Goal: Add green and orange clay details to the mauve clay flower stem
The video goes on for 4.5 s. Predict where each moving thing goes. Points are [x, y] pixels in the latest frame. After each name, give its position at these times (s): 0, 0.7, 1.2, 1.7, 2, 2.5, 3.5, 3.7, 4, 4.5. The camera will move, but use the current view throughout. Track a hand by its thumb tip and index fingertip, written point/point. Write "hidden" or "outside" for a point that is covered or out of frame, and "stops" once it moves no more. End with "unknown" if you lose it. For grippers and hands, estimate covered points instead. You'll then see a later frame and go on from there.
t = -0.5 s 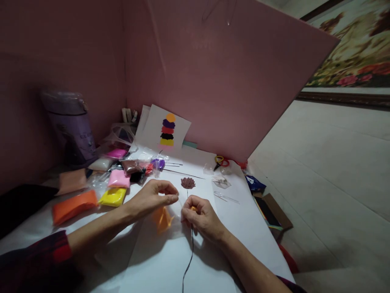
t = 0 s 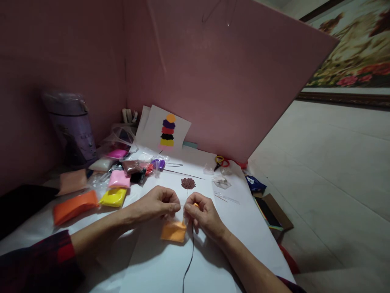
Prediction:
clear bag of light orange clay: [174, 229] [175, 231] [180, 221] [175, 225] [173, 223] [173, 225] [176, 222] [177, 222] [180, 221] [165, 167]
small lump of light orange clay: [196, 206] [196, 208] [201, 202] [199, 205] [200, 205] [199, 205] [200, 204] [199, 202] [200, 198] [201, 193]
left hand: [183, 207]/[177, 210] [183, 209]/[179, 211] [182, 200]/[178, 204] [182, 204]/[179, 206] [182, 202]/[177, 206] [185, 202]/[179, 207] [183, 200]/[179, 205] [183, 199]/[178, 205] [182, 197]/[178, 204] [153, 164]/[151, 166]
right hand: [184, 204]/[188, 209] [181, 207]/[186, 211] [188, 201]/[192, 206] [185, 203]/[189, 207] [186, 202]/[189, 206] [186, 201]/[189, 208] [188, 200]/[192, 206] [186, 198]/[188, 203] [188, 198]/[192, 204] [194, 190]/[196, 187]

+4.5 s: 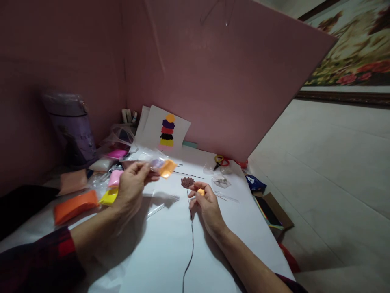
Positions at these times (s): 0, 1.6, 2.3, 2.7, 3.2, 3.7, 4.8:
clear bag of light orange clay: [165, 167] [143, 160] stops
small lump of light orange clay: [200, 192] hidden [169, 180] [170, 180] [170, 182] hidden hidden
right hand: [194, 189]/[195, 187] [193, 194]/[180, 185] [193, 200]/[186, 195] [192, 201]/[185, 199] [189, 201]/[183, 202] [188, 202]/[183, 205] [189, 202]/[186, 206]

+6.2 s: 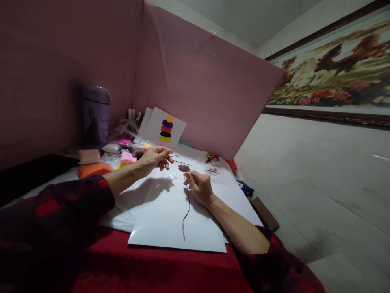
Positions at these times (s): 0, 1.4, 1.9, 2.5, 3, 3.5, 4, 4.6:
small lump of light orange clay: hidden [179, 172] [178, 165] [179, 169] [186, 169] [180, 167] stops
left hand: [172, 150]/[173, 154] [181, 173]/[182, 176] [181, 165]/[181, 169] [183, 168]/[182, 170] [187, 168]/[187, 172] [182, 166]/[182, 170] [183, 165]/[183, 167] [182, 165]/[182, 165]
right hand: [186, 173]/[183, 178] [195, 169]/[188, 173] [192, 161]/[189, 166] [190, 172]/[190, 166] [192, 173]/[193, 167] [194, 171]/[194, 167] [193, 173]/[190, 169] [194, 174]/[190, 169]

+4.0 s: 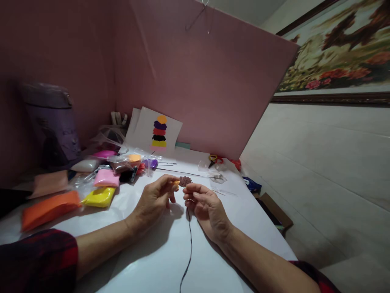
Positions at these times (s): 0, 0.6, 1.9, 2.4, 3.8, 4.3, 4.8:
left hand: [179, 184]/[180, 184] [178, 185]/[178, 183] [183, 193]/[187, 187] [176, 192]/[181, 194] [171, 201]/[172, 206] [180, 189]/[183, 195] [178, 195]/[181, 203]
right hand: [193, 194]/[189, 187] [194, 196]/[189, 188] [187, 191]/[189, 199] [186, 192]/[187, 196] [181, 202]/[178, 201] [190, 191]/[185, 193] [185, 195]/[183, 199]

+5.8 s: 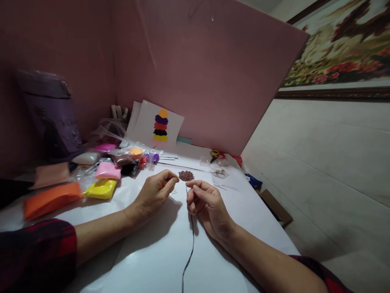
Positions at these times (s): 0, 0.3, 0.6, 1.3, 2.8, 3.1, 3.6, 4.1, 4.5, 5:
small lump of light orange clay: hidden hidden hidden [172, 181] [175, 179] [177, 181] [179, 185] [180, 184] [180, 181] hidden
left hand: [177, 180]/[177, 186] [181, 179]/[183, 185] [183, 181]/[181, 187] [179, 187]/[178, 180] [180, 179]/[179, 182] [181, 182]/[180, 185] [183, 185]/[182, 188] [184, 184]/[183, 187] [182, 182]/[181, 190] [181, 181]/[180, 192]
right hand: [192, 185]/[188, 186] [193, 184]/[189, 186] [193, 182]/[190, 186] [203, 178]/[201, 182] [198, 182]/[198, 186] [198, 183]/[198, 188] [192, 185]/[192, 188] [199, 197]/[189, 208] [212, 187]/[182, 201] [209, 172]/[190, 185]

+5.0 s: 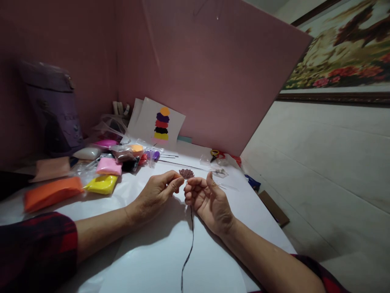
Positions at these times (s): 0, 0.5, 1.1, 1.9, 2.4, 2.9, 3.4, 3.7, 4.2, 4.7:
small lump of light orange clay: hidden hidden [179, 181] [185, 186] [187, 184] [185, 186] [183, 186] [182, 187] [186, 187] [185, 186]
left hand: [182, 179]/[181, 190] [182, 178]/[181, 187] [184, 181]/[184, 173] [184, 186]/[183, 189] [185, 181]/[186, 187] [186, 185]/[182, 188] [186, 190]/[184, 187] [186, 190]/[185, 187] [182, 185]/[188, 188] [186, 188]/[188, 186]
right hand: [210, 170]/[191, 182] [191, 185]/[196, 178] [185, 187]/[187, 187] [183, 187]/[185, 189] [187, 184]/[189, 187] [184, 187]/[186, 185] [185, 186]/[186, 188] [186, 187]/[185, 192] [187, 185]/[186, 191] [186, 185]/[186, 186]

